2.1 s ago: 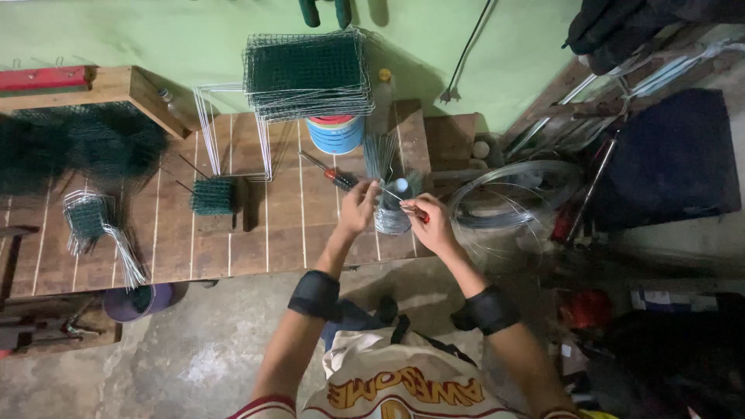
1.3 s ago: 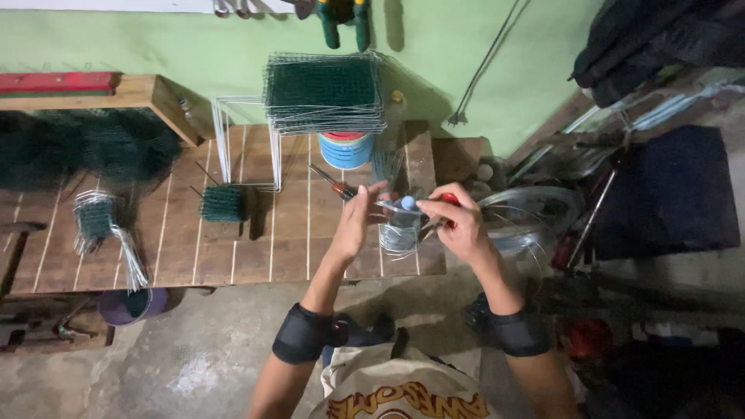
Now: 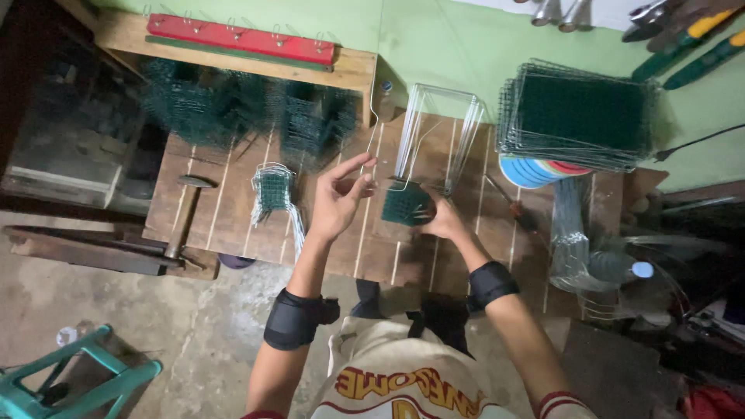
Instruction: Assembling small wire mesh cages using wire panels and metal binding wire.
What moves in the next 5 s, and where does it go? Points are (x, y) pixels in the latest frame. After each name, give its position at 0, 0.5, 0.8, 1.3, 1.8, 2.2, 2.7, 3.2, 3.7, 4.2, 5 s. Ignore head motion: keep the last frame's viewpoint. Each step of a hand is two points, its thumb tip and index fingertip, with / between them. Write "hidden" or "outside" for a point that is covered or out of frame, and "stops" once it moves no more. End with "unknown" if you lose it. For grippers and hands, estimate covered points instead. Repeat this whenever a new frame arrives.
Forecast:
red-handled pliers: (425, 212) (413, 194) (399, 175) (424, 159) (437, 149) (412, 167) (412, 173) (419, 176) (426, 180) (414, 178) (420, 180)
bent silver wire: (376, 130) (348, 113) (333, 97) (309, 99) (305, 96) (339, 130) (362, 137) (373, 138) (378, 136) (366, 130) (361, 128)
small green mesh panel: (404, 203) (389, 188) (376, 172) (387, 166) (389, 136) (364, 145) (365, 153) (369, 152) (375, 157) (369, 154) (365, 153)
left hand: (368, 177)/(367, 155) (341, 164)/(341, 143) (326, 143)/(326, 124) (306, 137)/(306, 114) (302, 124)/(305, 100) (331, 152)/(333, 123) (334, 144)/(348, 128) (375, 169)/(327, 112) (373, 195)/(349, 115) (369, 183)/(359, 128) (363, 178)/(353, 124)
right hand: (412, 230)/(421, 186) (400, 213)/(409, 177) (387, 191)/(397, 144) (406, 157)/(406, 156) (423, 138)/(436, 129) (391, 155)/(405, 147) (393, 156)/(401, 152) (401, 162)/(405, 148) (405, 168)/(414, 148) (391, 168)/(401, 150) (407, 163)/(402, 156)

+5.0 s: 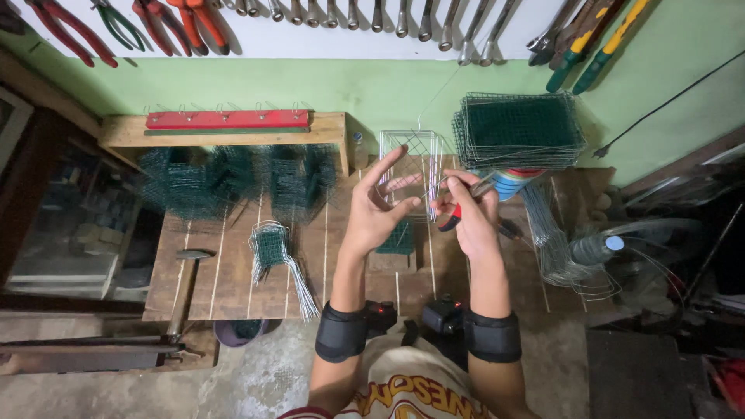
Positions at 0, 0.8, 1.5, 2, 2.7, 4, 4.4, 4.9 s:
red-handled pliers: (469, 197) (471, 206) (490, 208) (492, 210) (483, 207) (487, 205) (479, 206) (461, 219)
bent silver wire: (405, 149) (413, 149) (426, 154) (431, 162) (425, 154) (422, 152) (414, 147) (395, 146)
small green mesh panel: (411, 175) (416, 179) (424, 186) (425, 193) (424, 185) (423, 182) (417, 179) (405, 178)
left hand: (415, 202)/(401, 147) (423, 214)/(405, 149) (425, 223)/(417, 158) (425, 228)/(422, 163) (429, 218)/(420, 159) (428, 204)/(399, 145) (428, 202)/(416, 155) (414, 197)/(398, 152)
right hand: (455, 180)/(447, 173) (462, 191)/(457, 174) (466, 201)/(459, 193) (471, 204)/(460, 204) (465, 195)/(465, 188) (464, 187)/(460, 191) (460, 186)/(458, 180) (461, 194)/(448, 195)

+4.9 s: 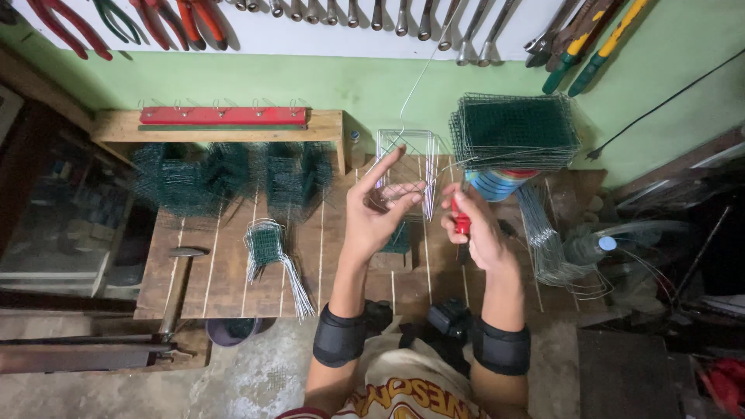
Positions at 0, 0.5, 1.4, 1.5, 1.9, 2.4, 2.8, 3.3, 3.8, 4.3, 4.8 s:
red-handled pliers: (461, 218) (482, 197) (481, 206) (474, 206) (465, 199) (473, 207) (477, 207) (490, 200) (475, 211) (466, 202) (466, 200)
bent silver wire: (397, 143) (418, 151) (410, 147) (412, 146) (418, 153) (425, 154) (429, 154) (458, 177) stops
small green mesh panel: (406, 176) (420, 180) (417, 176) (418, 176) (421, 182) (425, 184) (430, 184) (448, 205) (447, 189) stops
left hand: (415, 195)/(399, 150) (432, 204)/(422, 158) (423, 204)/(409, 152) (423, 204)/(412, 153) (424, 209)/(418, 160) (429, 211)/(423, 163) (433, 217)/(426, 161) (436, 227)/(447, 180) (441, 206)/(449, 180) (445, 211)/(456, 188) (445, 209)/(453, 185)
right hand: (461, 193)/(448, 193) (463, 187)/(460, 179) (466, 197)/(458, 203) (464, 198)/(458, 204) (464, 194)/(459, 199) (464, 197)/(464, 196) (463, 200)/(469, 206) (474, 231)/(483, 193) (483, 197)/(470, 216) (479, 191)/(466, 216) (480, 189)/(470, 215)

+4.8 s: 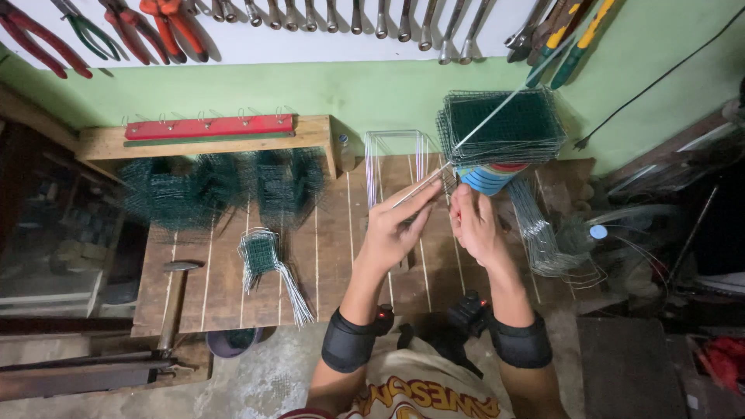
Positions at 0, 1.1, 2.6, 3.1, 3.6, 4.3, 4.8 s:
red-handled pliers: (453, 196) (485, 201) (481, 197) (499, 218) (507, 216) (494, 212) (484, 207)
small green mesh panel: (435, 189) (438, 198) (445, 205) (436, 200) (440, 208) (437, 205) (422, 203)
left hand: (431, 205)/(437, 181) (437, 229)/(431, 167) (442, 233)/(442, 172) (438, 228)/(432, 166) (439, 235)/(440, 175) (434, 234)/(432, 176) (426, 231)/(420, 174)
right hand: (466, 184)/(458, 211) (479, 216)/(474, 199) (487, 217)/(474, 195) (480, 212)/(479, 205) (478, 217)/(477, 211) (471, 220)/(470, 213) (457, 212)/(458, 209)

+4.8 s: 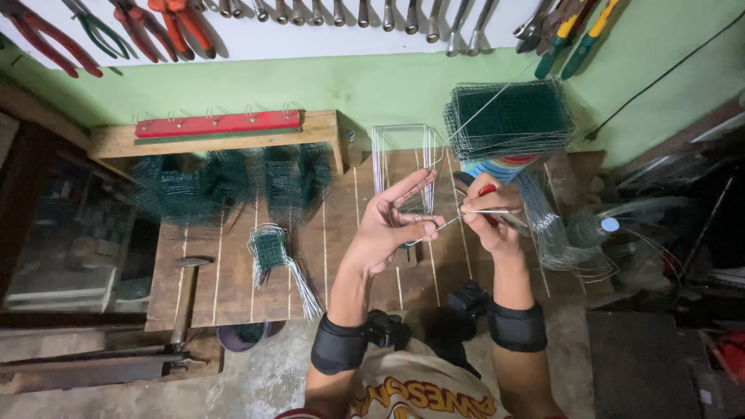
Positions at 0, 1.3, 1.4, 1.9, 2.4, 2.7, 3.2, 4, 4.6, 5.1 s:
red-handled pliers: (491, 206) (484, 176) (490, 167) (522, 164) (542, 162) (540, 163) (547, 163) (538, 164) (522, 170) (516, 185)
bent silver wire: (436, 163) (415, 136) (415, 149) (452, 157) (475, 171) (475, 176) (478, 175) (474, 174) (466, 175) (462, 171)
small green mesh panel: (428, 201) (429, 162) (438, 164) (469, 123) (491, 137) (491, 142) (494, 143) (486, 139) (470, 135) (469, 132)
left hand: (432, 231)/(426, 172) (425, 182)/(401, 140) (411, 172)/(405, 147) (450, 156)/(435, 146) (475, 167)/(468, 161) (479, 173)/(472, 164) (481, 174)/(472, 160) (472, 170)/(466, 156) (460, 168)/(449, 154) (455, 167)/(444, 151)
right hand: (463, 212)/(465, 208) (460, 168)/(464, 180) (467, 159)/(471, 167) (505, 151)/(497, 144) (527, 146)/(523, 136) (532, 143)/(522, 141) (534, 145)/(535, 126) (517, 154)/(525, 125) (494, 166)/(505, 132) (485, 174)/(490, 162)

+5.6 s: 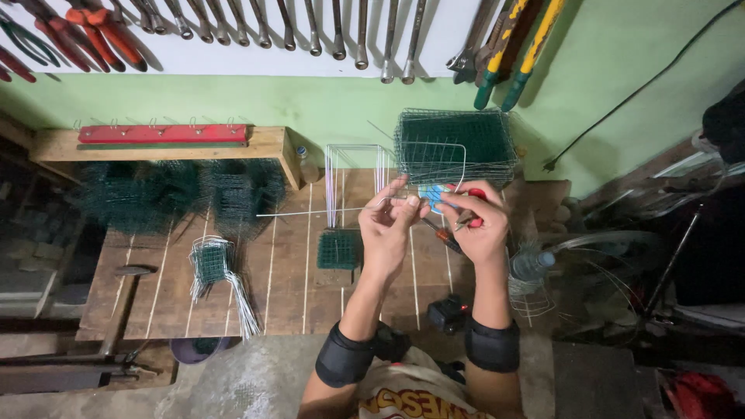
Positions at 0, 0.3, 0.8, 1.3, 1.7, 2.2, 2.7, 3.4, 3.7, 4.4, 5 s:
red-handled pliers: (468, 215) (460, 218) (470, 206) (464, 200) (460, 199) (422, 201) (415, 200) (420, 204) (434, 207) (465, 195) (435, 229)
bent silver wire: (419, 205) (417, 204) (418, 203) (411, 203) (409, 205) (392, 205) (393, 207) (395, 210) (402, 212) (415, 220) (405, 216)
small green mesh panel: (430, 168) (426, 167) (425, 165) (419, 162) (415, 170) (383, 172) (384, 174) (389, 173) (402, 171) (426, 185) (418, 193)
left hand: (414, 200)/(406, 178) (414, 200)/(409, 183) (412, 200)/(405, 183) (410, 200)/(399, 183) (420, 206)/(402, 185) (396, 198)/(384, 189) (399, 200)/(385, 189) (401, 203)/(386, 188) (413, 208)/(392, 180) (425, 216)/(412, 186) (421, 213)/(403, 193)
right hand: (439, 208)/(446, 193) (443, 204)/(444, 197) (443, 200)/(441, 201) (438, 196)/(438, 191) (436, 197)/(437, 192) (426, 200)/(421, 193) (418, 198)/(414, 203) (419, 199)/(417, 203) (428, 209)/(433, 200) (440, 216)/(460, 191) (447, 209)/(425, 224)

